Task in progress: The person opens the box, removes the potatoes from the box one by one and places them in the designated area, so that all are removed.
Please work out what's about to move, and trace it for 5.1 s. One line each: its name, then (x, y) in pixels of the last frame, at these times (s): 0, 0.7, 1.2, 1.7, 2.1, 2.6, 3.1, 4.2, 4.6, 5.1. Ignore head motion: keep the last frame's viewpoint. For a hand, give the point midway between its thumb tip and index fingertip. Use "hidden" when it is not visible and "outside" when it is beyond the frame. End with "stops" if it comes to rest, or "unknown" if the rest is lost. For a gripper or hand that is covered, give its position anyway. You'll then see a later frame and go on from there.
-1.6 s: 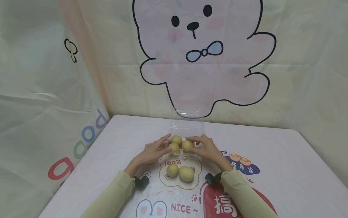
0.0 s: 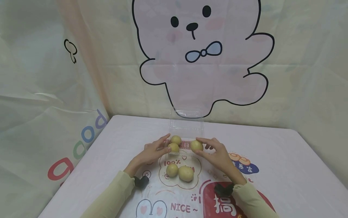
small yellow potato: (197, 147) (199, 156) (200, 159) (199, 169) (200, 172) stops
right hand: (199, 147) (202, 155) (202, 160) (201, 169) (201, 172) (201, 173) (202, 172) (207, 162) (201, 153) (193, 145)

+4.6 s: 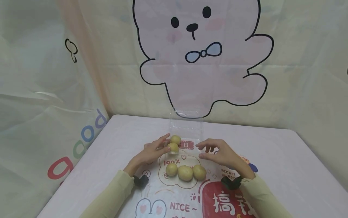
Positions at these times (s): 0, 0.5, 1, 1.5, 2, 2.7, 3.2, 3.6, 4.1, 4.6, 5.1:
right hand: (201, 153) (192, 145) (187, 141) (185, 138) (183, 138) (177, 147) (174, 147) (173, 148) (176, 149) (174, 149) (177, 147)

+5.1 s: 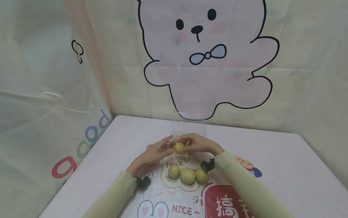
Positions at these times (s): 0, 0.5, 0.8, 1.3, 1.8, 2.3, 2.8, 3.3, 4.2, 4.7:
small yellow potato: (179, 148) (182, 147) (184, 146) (187, 145) (189, 147) (191, 155) (185, 177) (181, 189) (174, 190) (174, 190)
right hand: (180, 149) (183, 147) (185, 147) (188, 146) (190, 148) (192, 155) (184, 178) (179, 191) (174, 191) (175, 192)

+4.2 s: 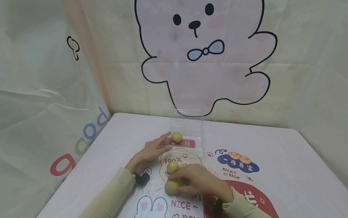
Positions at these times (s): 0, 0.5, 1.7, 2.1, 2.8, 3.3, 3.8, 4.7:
right hand: (173, 187) (173, 188) (186, 163) (187, 152) (186, 138) (186, 132) (182, 132) (179, 137)

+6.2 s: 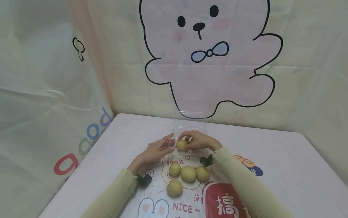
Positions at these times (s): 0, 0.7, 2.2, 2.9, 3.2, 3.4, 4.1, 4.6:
small yellow potato: (182, 145) (185, 144) (192, 155) (195, 170) (196, 180) (195, 186) (194, 192) (192, 191)
right hand: (183, 147) (186, 144) (192, 156) (195, 171) (196, 182) (195, 188) (193, 194) (190, 192)

